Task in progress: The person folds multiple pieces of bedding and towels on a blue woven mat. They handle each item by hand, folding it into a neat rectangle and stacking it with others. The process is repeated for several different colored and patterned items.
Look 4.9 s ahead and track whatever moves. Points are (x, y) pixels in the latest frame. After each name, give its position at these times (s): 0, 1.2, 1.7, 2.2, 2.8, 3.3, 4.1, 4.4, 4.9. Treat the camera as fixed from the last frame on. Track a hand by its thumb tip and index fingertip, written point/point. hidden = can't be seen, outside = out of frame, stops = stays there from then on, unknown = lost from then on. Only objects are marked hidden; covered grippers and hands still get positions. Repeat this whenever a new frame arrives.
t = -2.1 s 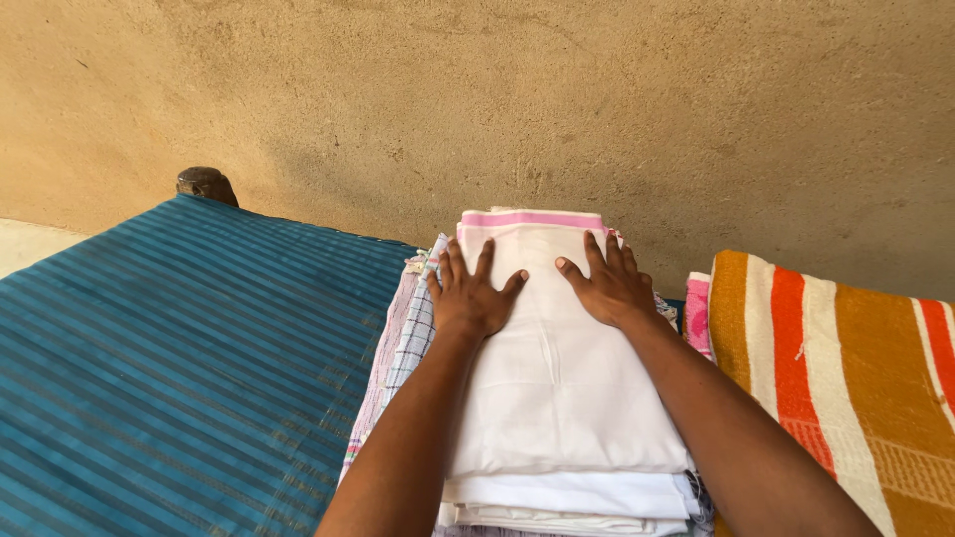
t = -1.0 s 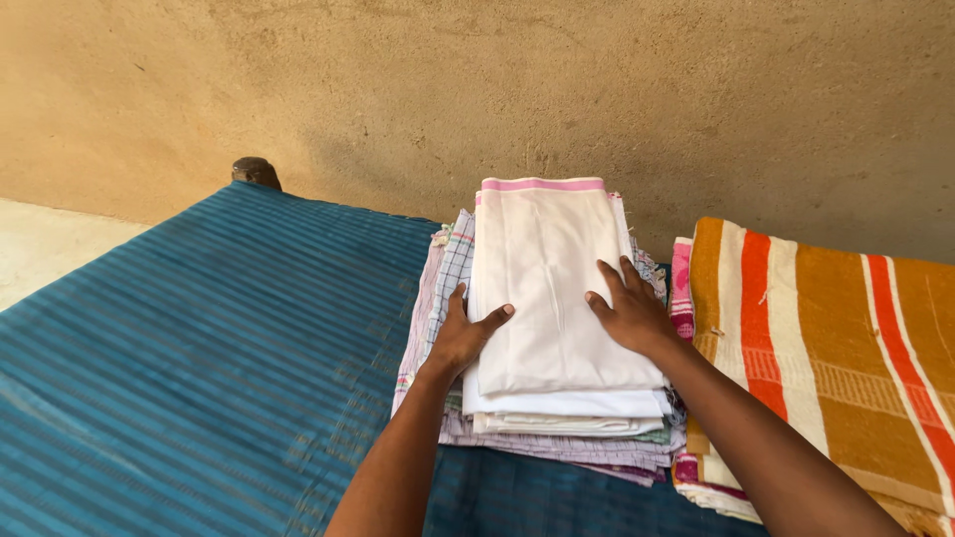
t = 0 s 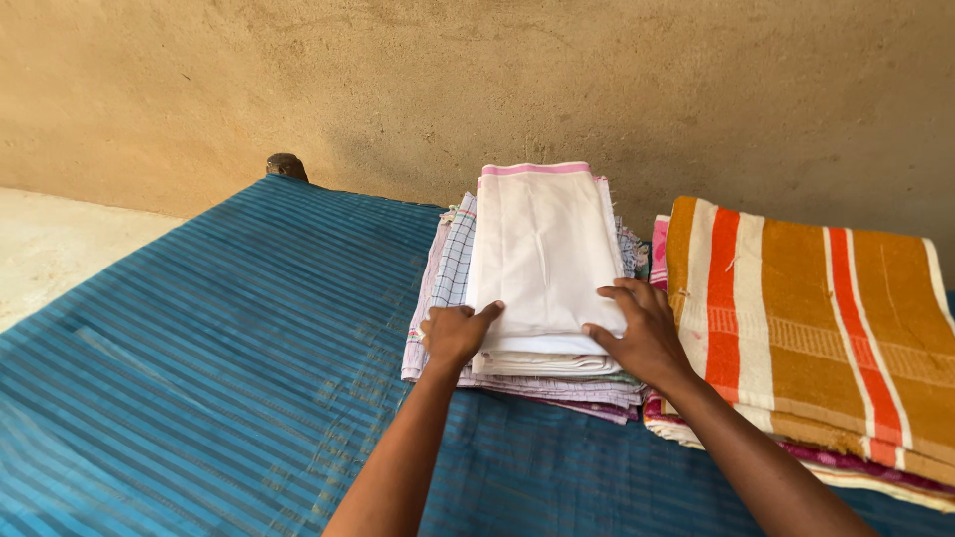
off-white cloth with pink border: (543, 251) (554, 252) (588, 281) (612, 300) (693, 266) (805, 265) (812, 262) stops
left hand: (501, 306)/(473, 323) (528, 298)/(533, 305) (543, 296)/(545, 304) (481, 245)/(480, 254) (587, 211)/(582, 220) (687, 224)/(677, 227) (770, 267)/(746, 235) (718, 266)/(690, 223) (493, 282)/(460, 265)
right hand: (586, 330)/(603, 290) (627, 315)/(603, 344) (639, 332)/(643, 313) (723, 312)/(706, 305) (813, 253)/(826, 250) (925, 243)/(937, 245) (787, 273)/(809, 248) (853, 283)/(908, 266) (643, 282)/(641, 267)

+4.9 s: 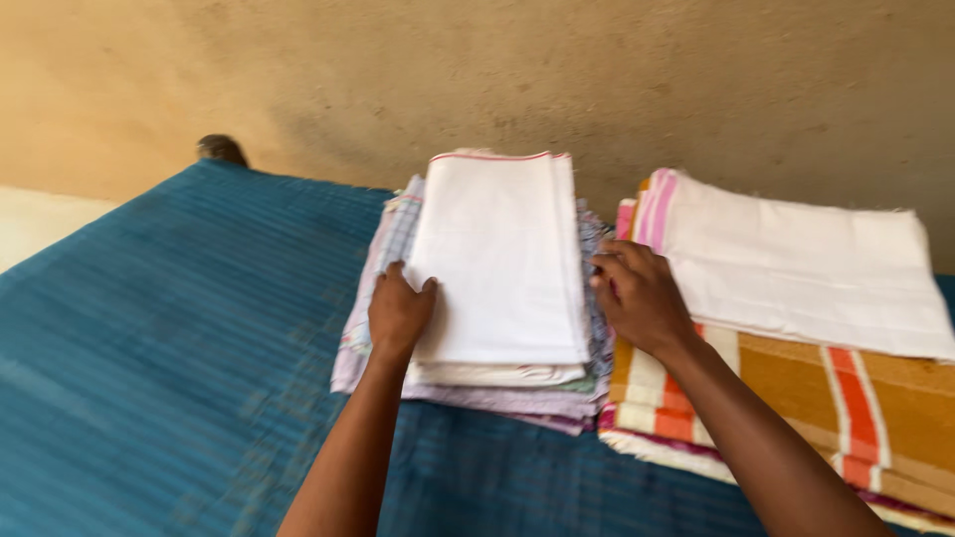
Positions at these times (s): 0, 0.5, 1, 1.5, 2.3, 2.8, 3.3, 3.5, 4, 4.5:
bright white cloth with red border: (500, 261) (485, 261) (540, 271) (745, 312) (783, 397) (792, 387) (779, 394) stops
left hand: (435, 282)/(399, 263) (430, 306)/(430, 317) (450, 278)/(407, 242) (533, 271)/(534, 266) (628, 279)/(614, 280) (624, 286)/(620, 250) (716, 285)/(682, 252) (665, 277)/(622, 245) (582, 306)/(544, 263) (478, 297)/(450, 274)
right hand: (597, 280)/(595, 262) (434, 377)/(433, 303) (580, 256)/(564, 220) (943, 156)/(908, 147) (946, 341)/outside (954, 339)/outside (767, 306)/(782, 277) (771, 296)/(807, 276) (629, 282)/(632, 281) (543, 309)/(564, 319)

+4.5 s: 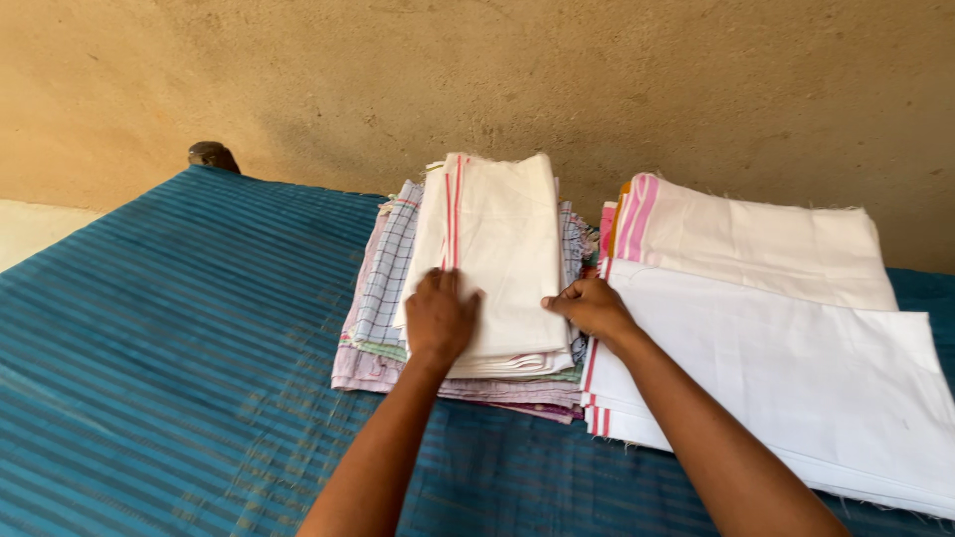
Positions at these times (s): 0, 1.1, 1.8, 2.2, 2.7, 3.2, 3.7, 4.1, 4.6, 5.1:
cream cloth with double red stripes: (489, 257) (490, 250) (487, 248) (486, 248) (480, 242) (521, 257) (618, 284) (693, 296) (702, 305) (706, 245)
left hand: (480, 292)/(452, 271) (448, 293)/(431, 295) (431, 301)/(422, 305) (436, 290)/(423, 292) (417, 271)/(423, 278) (446, 251)/(467, 267) (504, 243)/(499, 251) (561, 237)/(542, 260) (594, 234)/(586, 233) (699, 139)/(705, 125)
right hand: (542, 305)/(563, 314) (554, 281)/(562, 307) (542, 289)/(555, 310) (507, 300)/(533, 268) (492, 292)/(494, 275) (613, 294)/(585, 275) (781, 319)/(727, 315) (862, 311)/(839, 292) (866, 280)/(863, 293) (790, 265)/(815, 222)

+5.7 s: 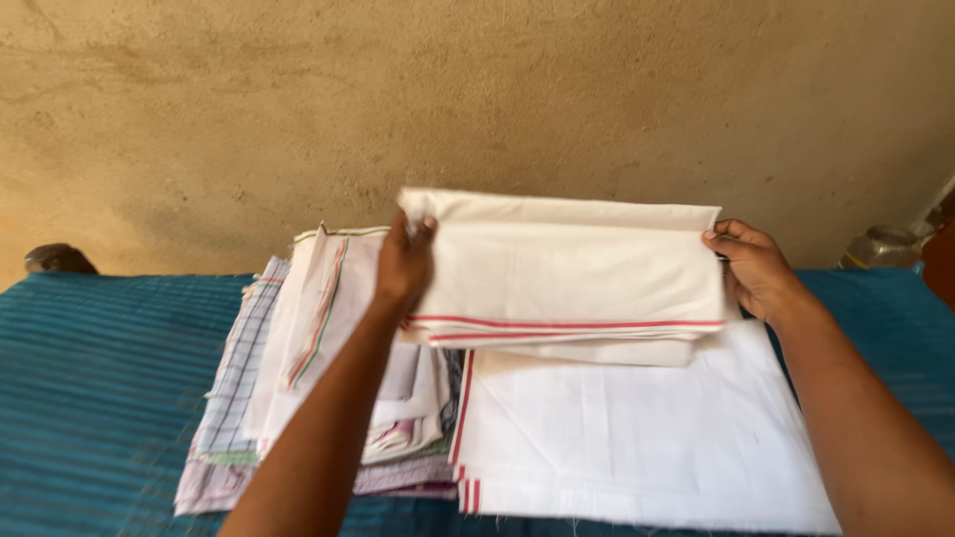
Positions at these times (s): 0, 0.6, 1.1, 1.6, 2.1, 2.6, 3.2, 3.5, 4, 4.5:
cream cloth with double red stripes: (564, 273) (606, 274) (605, 277) (614, 269) (640, 315) stops
pale mauve cloth with orange-green stripe: (346, 306) (346, 306) (346, 306) (346, 306) (346, 306) (346, 306) (388, 329) (393, 333) (528, 195) (606, 270)
left hand: (432, 215)/(426, 205) (500, 252)/(469, 248) (504, 266)/(484, 278) (503, 257)/(480, 244) (547, 297)/(537, 259) (461, 342)/(443, 317) (371, 408)/(380, 392) (365, 433)/(370, 387) (461, 274)/(465, 235) (530, 310)/(549, 281)
right hand: (705, 237)/(697, 236) (713, 270)/(721, 277) (719, 287)/(737, 307) (719, 255)/(736, 252) (643, 278)/(666, 247) (517, 308)/(545, 305) (420, 306)/(428, 323) (435, 287)/(446, 282) (588, 182)/(601, 155) (703, 299)/(713, 278)

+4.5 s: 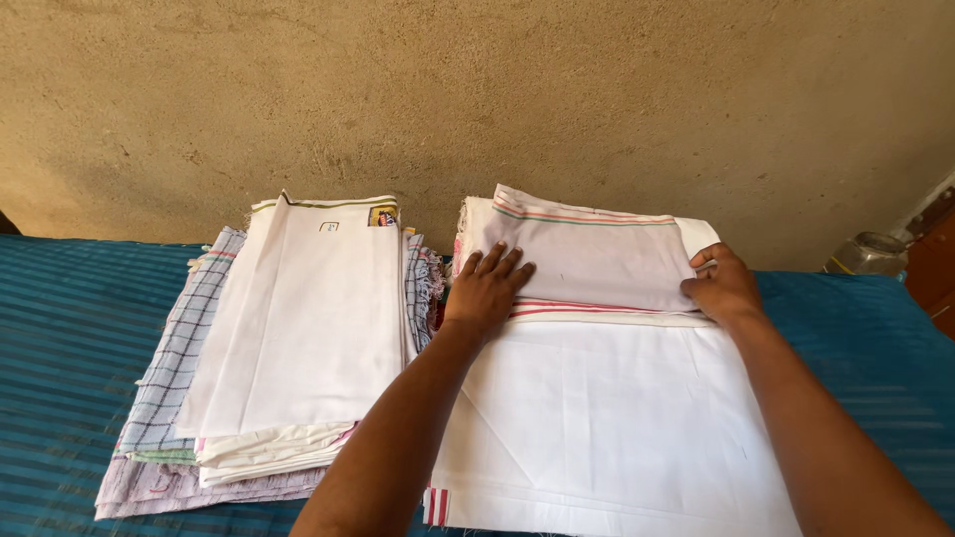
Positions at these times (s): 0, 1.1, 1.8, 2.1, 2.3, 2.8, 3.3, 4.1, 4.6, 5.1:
white cloth with olive border and labels: (306, 318) (306, 318) (298, 323) (279, 315) (278, 324) (221, 364) (213, 366) (570, 395) (612, 413) (630, 412)
left hand: (507, 293)/(529, 263) (389, 358)/(351, 311) (376, 421)/(344, 354) (297, 374)/(299, 346) (237, 364)/(250, 348) (47, 364)/(84, 342) outside (395, 316)/(405, 326) (461, 353)/(456, 343) (480, 336)/(471, 331)
right hand: (686, 290)/(697, 268) (414, 296)/(422, 289) (368, 333)/(382, 345) (372, 312)/(371, 313) (359, 342)/(357, 272) (368, 336)/(376, 312) (366, 289)/(377, 283) (705, 294)/(709, 309) (734, 343)/(733, 362) (748, 356)/(747, 352)

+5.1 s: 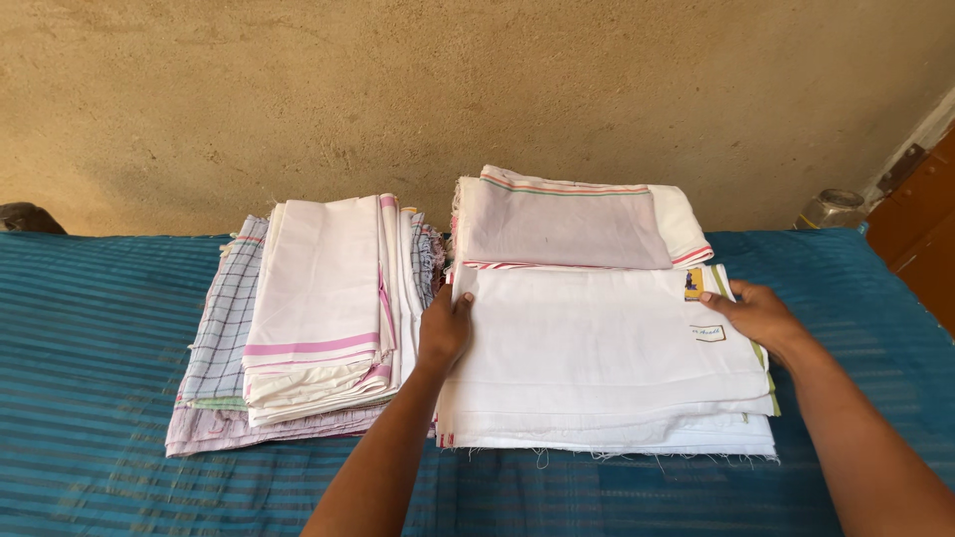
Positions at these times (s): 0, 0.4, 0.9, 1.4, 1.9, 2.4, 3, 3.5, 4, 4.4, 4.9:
small pale cloth with pink band: (316, 280) (316, 280) (316, 280) (316, 280) (316, 280) (316, 280) (273, 282) (271, 350) (419, 330) (513, 305) (530, 303)
left hand: (469, 289)/(462, 288) (504, 303)/(492, 259) (530, 330)/(511, 291) (494, 335)/(480, 301) (409, 327)/(412, 301) (301, 337)/(277, 317) (290, 334)/(281, 323) (228, 297)/(177, 298) (264, 287)/(276, 272) (377, 288)/(360, 263) (434, 274)/(409, 264)
right hand: (701, 294)/(704, 294) (667, 276)/(684, 247) (584, 316)/(602, 277) (612, 315)/(667, 292) (464, 329)/(484, 290) (354, 338)/(369, 314) (318, 315)/(320, 303) (324, 376)/(300, 352) (491, 315)/(488, 307) (593, 252)/(592, 258) (606, 282)/(607, 272)

